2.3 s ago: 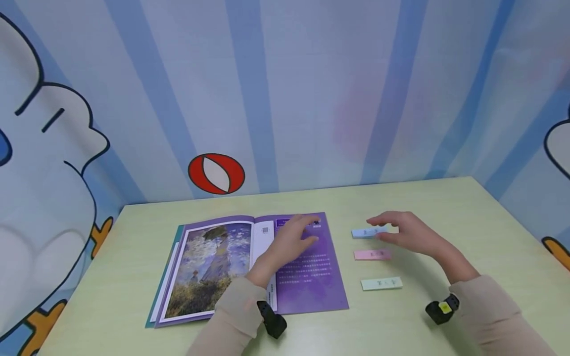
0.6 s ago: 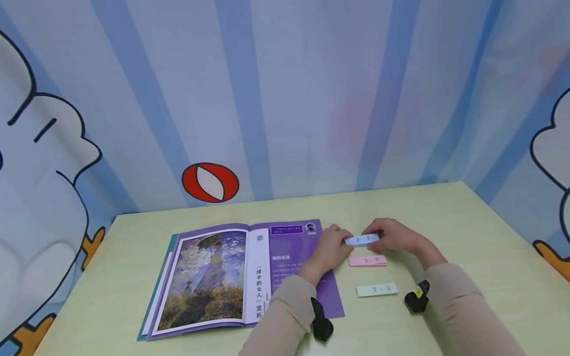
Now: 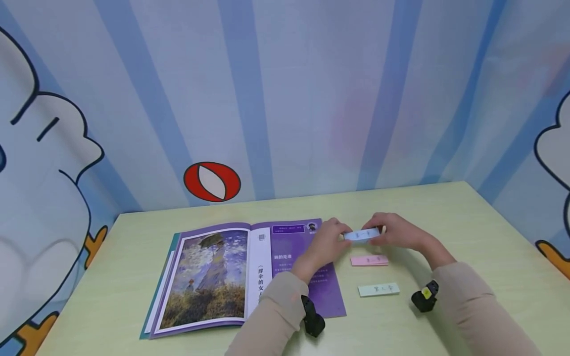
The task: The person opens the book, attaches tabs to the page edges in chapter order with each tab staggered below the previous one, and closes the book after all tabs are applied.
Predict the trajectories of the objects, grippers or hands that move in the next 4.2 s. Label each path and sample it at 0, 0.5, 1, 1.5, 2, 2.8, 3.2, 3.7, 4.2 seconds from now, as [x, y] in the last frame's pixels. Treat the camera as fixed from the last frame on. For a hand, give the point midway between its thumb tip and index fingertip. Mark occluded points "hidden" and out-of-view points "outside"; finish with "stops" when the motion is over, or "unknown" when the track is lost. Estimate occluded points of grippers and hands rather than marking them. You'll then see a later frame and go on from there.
blue sticky tab pad: [362, 234] [358, 234] [351, 245] [348, 261] [347, 285] [343, 303] [339, 300] stops
blue tab with handwritten chapter label: [362, 234] [358, 234] [351, 244] [348, 261] [347, 285] [343, 303] [339, 300] stops
left hand: [347, 233] [342, 235] [336, 243] [331, 259] [329, 282] [327, 298] [324, 295] stops
right hand: [357, 232] [353, 234] [349, 243] [345, 260] [344, 282] [342, 296] [343, 285] stops

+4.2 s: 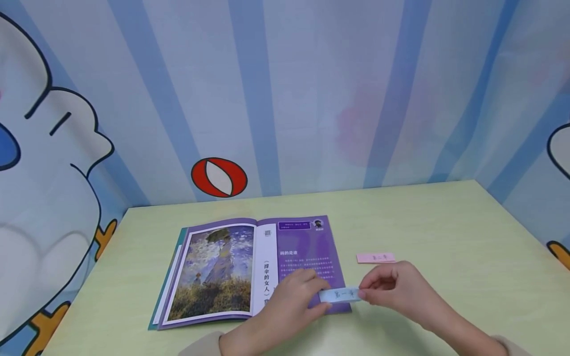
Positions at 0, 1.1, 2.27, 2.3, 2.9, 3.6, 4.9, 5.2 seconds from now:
blue sticky tab pad: [341, 296] [343, 297] [358, 329] [358, 329] [353, 331] stops
blue tab with handwritten chapter label: [341, 295] [344, 298] [366, 242] [366, 242] [362, 231] [342, 229] stops
left hand: [327, 289] [330, 291] [341, 319] [341, 320] [334, 298] [314, 238] [329, 235] [330, 233]
right hand: [352, 283] [355, 295] [377, 234] [377, 233] [371, 224] [349, 218] stops

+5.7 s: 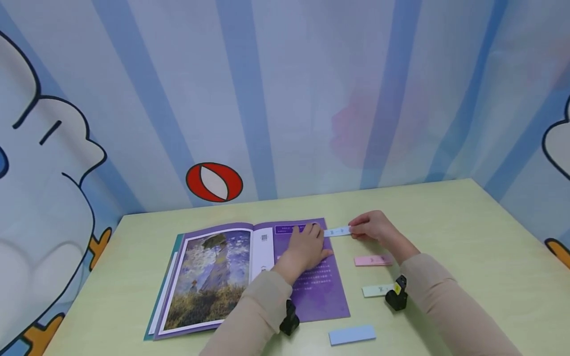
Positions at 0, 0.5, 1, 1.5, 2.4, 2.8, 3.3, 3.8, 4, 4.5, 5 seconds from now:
left hand: [324, 234] [324, 239] [327, 233] [324, 240] [298, 280] [296, 298] [296, 300] [292, 298] stops
right hand: [344, 223] [344, 223] [344, 223] [344, 224] [345, 232] [338, 249] [336, 256] [337, 258] [336, 260] [332, 261] [330, 254]

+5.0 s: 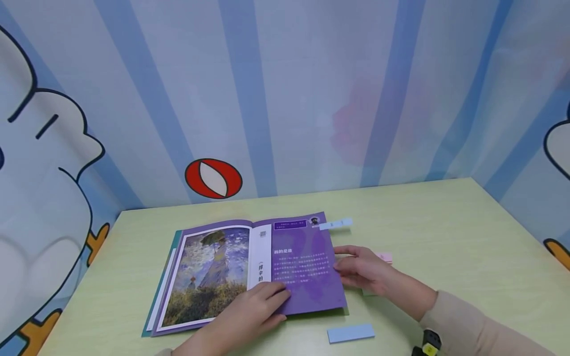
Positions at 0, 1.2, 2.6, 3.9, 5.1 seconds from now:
blue tab with handwritten chapter label: [336, 223] [327, 209] [280, 203] [211, 209] [171, 240]
left hand: [288, 294] [307, 281] [291, 249] [225, 253] [178, 273]
right hand: [329, 252] [324, 245] [293, 251] [265, 265] [243, 305]

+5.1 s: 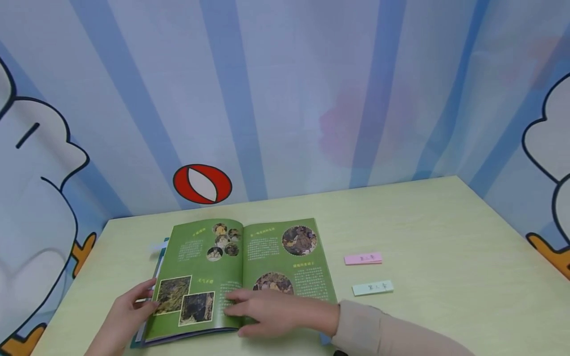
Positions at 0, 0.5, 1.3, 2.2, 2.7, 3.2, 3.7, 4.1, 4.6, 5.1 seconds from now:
left hand: [168, 280] [166, 287] [243, 256] [244, 253] [262, 269] [278, 296] [282, 305] [281, 307] [276, 302] [271, 301]
right hand: [234, 310] [237, 317] [238, 323] [247, 303] [275, 270] [305, 249] [320, 249] stops

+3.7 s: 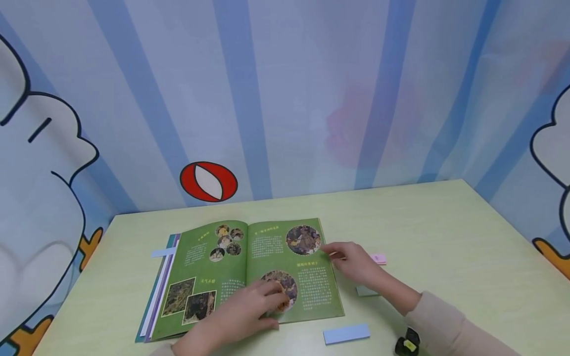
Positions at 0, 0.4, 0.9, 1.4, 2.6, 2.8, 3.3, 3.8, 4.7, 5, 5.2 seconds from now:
left hand: [286, 303] [285, 305] [279, 300] [275, 299] [284, 297] [287, 297] [300, 289] [309, 268] [288, 251] [263, 252] [246, 253]
right hand: [324, 249] [326, 249] [326, 248] [323, 248] [320, 241] [319, 241] [315, 235] [306, 237] [286, 245] [270, 252] [262, 257]

